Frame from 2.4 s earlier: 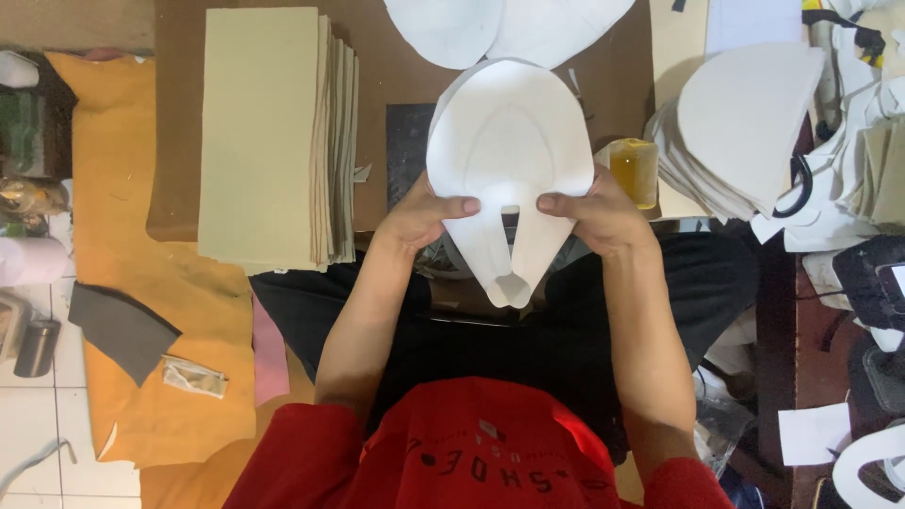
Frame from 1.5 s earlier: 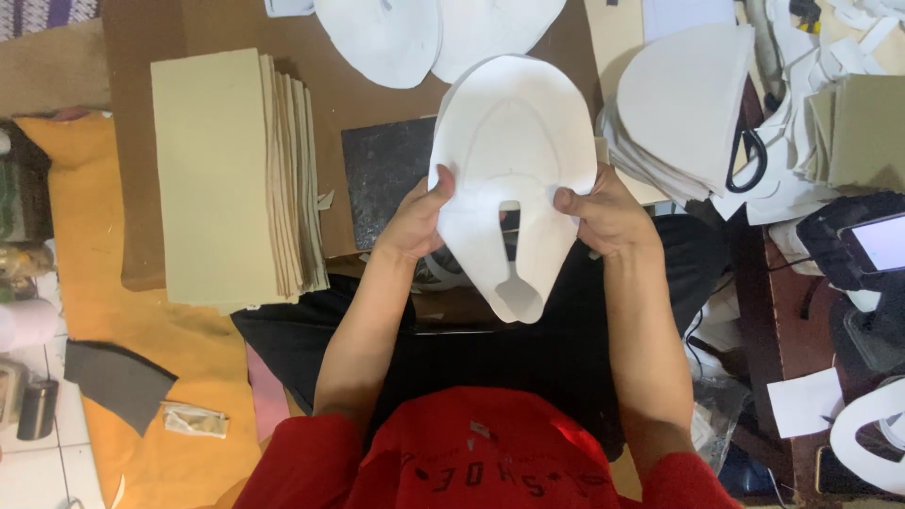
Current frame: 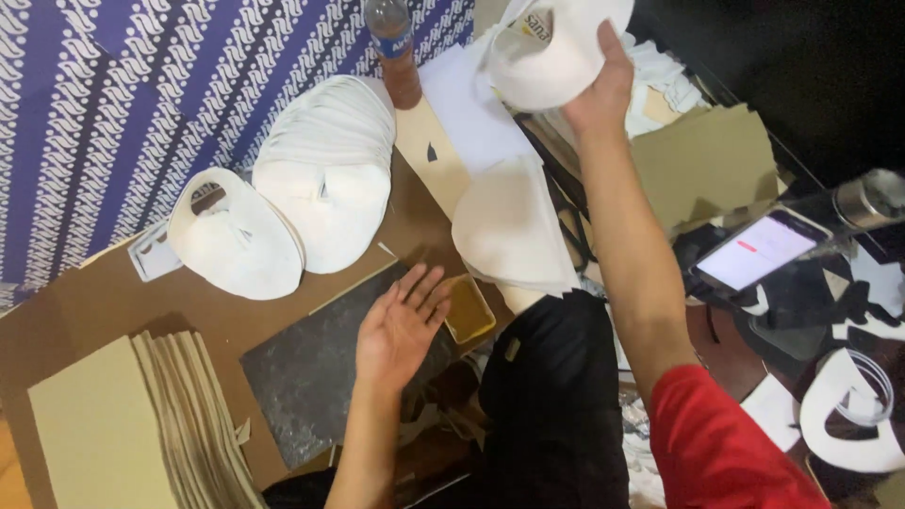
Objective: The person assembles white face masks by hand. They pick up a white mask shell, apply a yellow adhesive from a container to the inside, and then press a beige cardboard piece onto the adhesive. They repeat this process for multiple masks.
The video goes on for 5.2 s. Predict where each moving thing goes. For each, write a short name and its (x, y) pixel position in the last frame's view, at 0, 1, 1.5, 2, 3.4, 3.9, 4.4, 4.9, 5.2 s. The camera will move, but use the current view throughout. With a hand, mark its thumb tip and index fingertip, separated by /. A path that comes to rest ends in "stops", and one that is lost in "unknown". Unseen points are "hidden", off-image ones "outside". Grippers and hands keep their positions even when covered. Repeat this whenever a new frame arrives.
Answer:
white mask shell: (554, 49) (495, 74) (495, 74) (495, 74) hidden hidden hidden hidden hidden
half-round beige and white cardboard piece: (509, 226) (509, 226) (509, 226) (509, 226) (330, 335) (342, 344) (338, 346) (356, 324) (354, 333)
stack of white half-round pieces: (512, 238) (512, 238) (512, 238) (512, 238) (512, 238) (503, 236) (501, 234) (499, 203) (490, 219)
left hand: (393, 285)/(422, 265) (359, 390)/(372, 358) unknown
right hand: (604, 22)/(581, 5) (404, 206)/(410, 200) (261, 254)/(267, 225) (288, 300)/(290, 271) (347, 419)/(326, 383) (442, 335)/(461, 276) (449, 326)/(471, 286) (510, 262)/(524, 253) (510, 282)/(524, 270)

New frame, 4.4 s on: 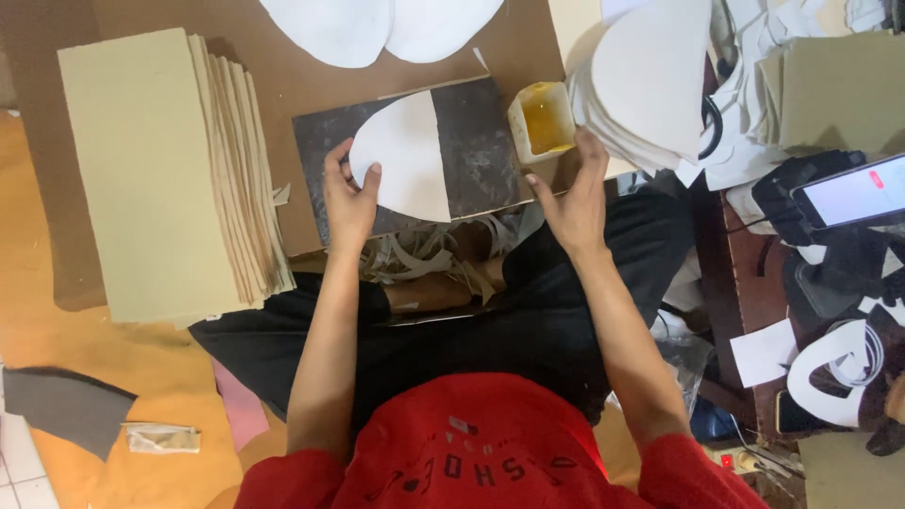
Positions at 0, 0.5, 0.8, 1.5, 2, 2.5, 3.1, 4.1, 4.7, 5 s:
half-round beige and white cardboard piece: (403, 156) (424, 142) (423, 148) (399, 167) (399, 167) (399, 166) (401, 168) (385, 146) stops
stack of white half-round pieces: (641, 85) (635, 57) (639, 64) stops
left hand: (372, 169)/(350, 145) (392, 154)/(368, 129) (392, 151)/(386, 117) (371, 171)/(374, 147) (377, 159)/(361, 143) (373, 158)/(368, 141) (375, 158)/(370, 143) (365, 134)/(357, 123) stops
right hand: (531, 174)/(581, 133) (612, 133)/(627, 131) (611, 150)/(631, 143) (520, 135)/(547, 149) (549, 154)/(562, 160) (445, 134)/(417, 116) (437, 121)/(407, 119) (446, 176)/(417, 153) (447, 223)/(417, 203) (452, 196)/(420, 172)

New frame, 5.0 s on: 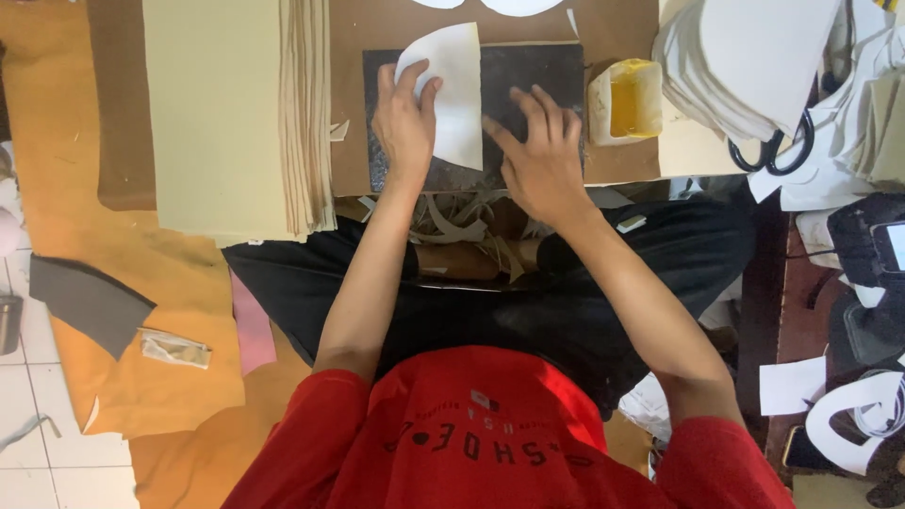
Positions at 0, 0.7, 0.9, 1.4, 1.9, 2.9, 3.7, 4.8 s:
white mask shell: (440, 4) (440, 4) (440, 4) (440, 4) (440, 4) outside (464, 84) (459, 65)
half-round beige and white cardboard piece: (445, 95) (438, 90) (437, 96) (438, 92) (494, 96) (532, 156) (566, 206) (464, 131)
left hand: (433, 76)/(426, 63) (456, 156)/(465, 130) (453, 157)/(462, 131) (454, 164)/(461, 150) (401, 121)/(408, 115) outside (413, 113)/(402, 99) (409, 117)/(407, 140)
right hand: (512, 159)/(486, 126) (503, 182)/(483, 170) (498, 182)/(484, 163) (489, 201)/(479, 185) (516, 133)/(634, 61) (554, 174)/(641, 132) (589, 207)/(694, 184) (512, 115)/(560, 62)

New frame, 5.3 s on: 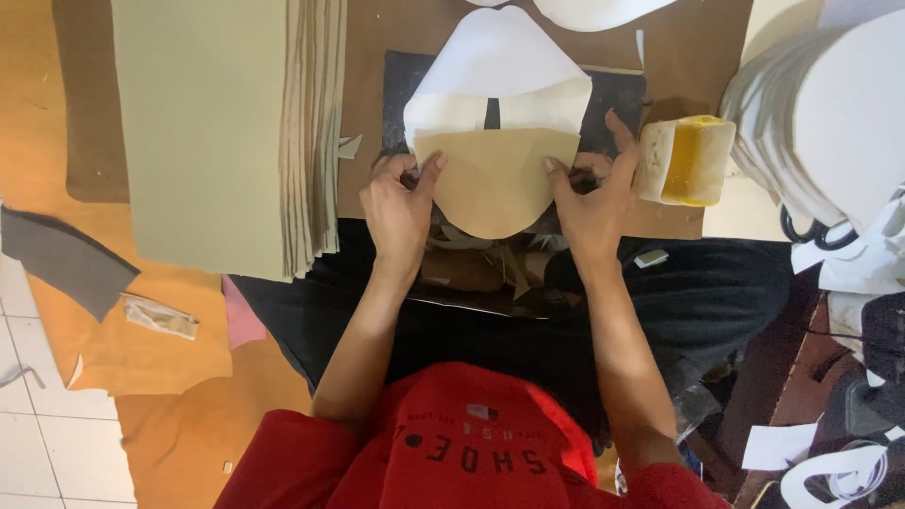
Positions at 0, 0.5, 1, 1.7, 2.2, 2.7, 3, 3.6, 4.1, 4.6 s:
left hand: (440, 153)/(427, 177) (443, 152)/(425, 175) (530, 181)/(532, 136) (537, 184)/(546, 140) (505, 182)/(498, 136) (480, 187)/(459, 134) (483, 185)/(476, 135) (522, 197)/(531, 146) (477, 173)/(433, 129) (449, 165)/(423, 129)
right hand: (548, 156)/(613, 111) (549, 158)/(607, 118) (553, 166)/(617, 122) (578, 155)/(626, 126) (514, 186)/(558, 130) (430, 225)/(456, 138) (470, 219)/(521, 136) (488, 216)/(531, 134) (477, 208)/(529, 138) (481, 205)/(533, 137)

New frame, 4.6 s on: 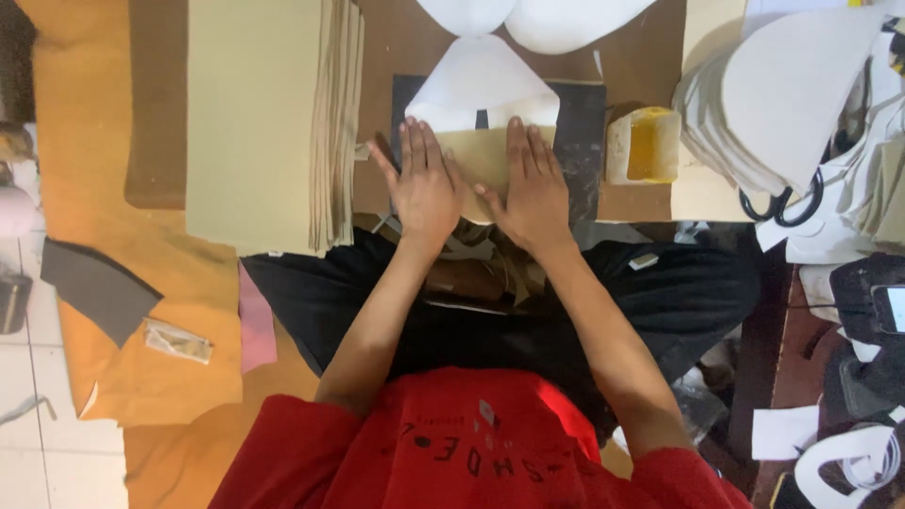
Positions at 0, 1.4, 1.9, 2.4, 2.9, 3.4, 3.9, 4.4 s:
white mask shell: (481, 116) (498, 89) (502, 176) (508, 189) (508, 191) (514, 191) (520, 188) (536, 191)
left hand: (446, 160)/(424, 131) (499, 118)/(436, 64) (467, 181)/(472, 143) (460, 185)/(471, 160) (430, 167)/(455, 159) (450, 177)/(461, 159) (497, 201)/(487, 168) (486, 188)/(496, 169)
right hand: (473, 190)/(513, 130) (484, 164)/(528, 103) (534, 200)/(540, 167) (536, 195)/(550, 163) (562, 182)/(557, 170) (577, 172)/(563, 179) (531, 206)/(547, 173) (571, 207)/(580, 172)

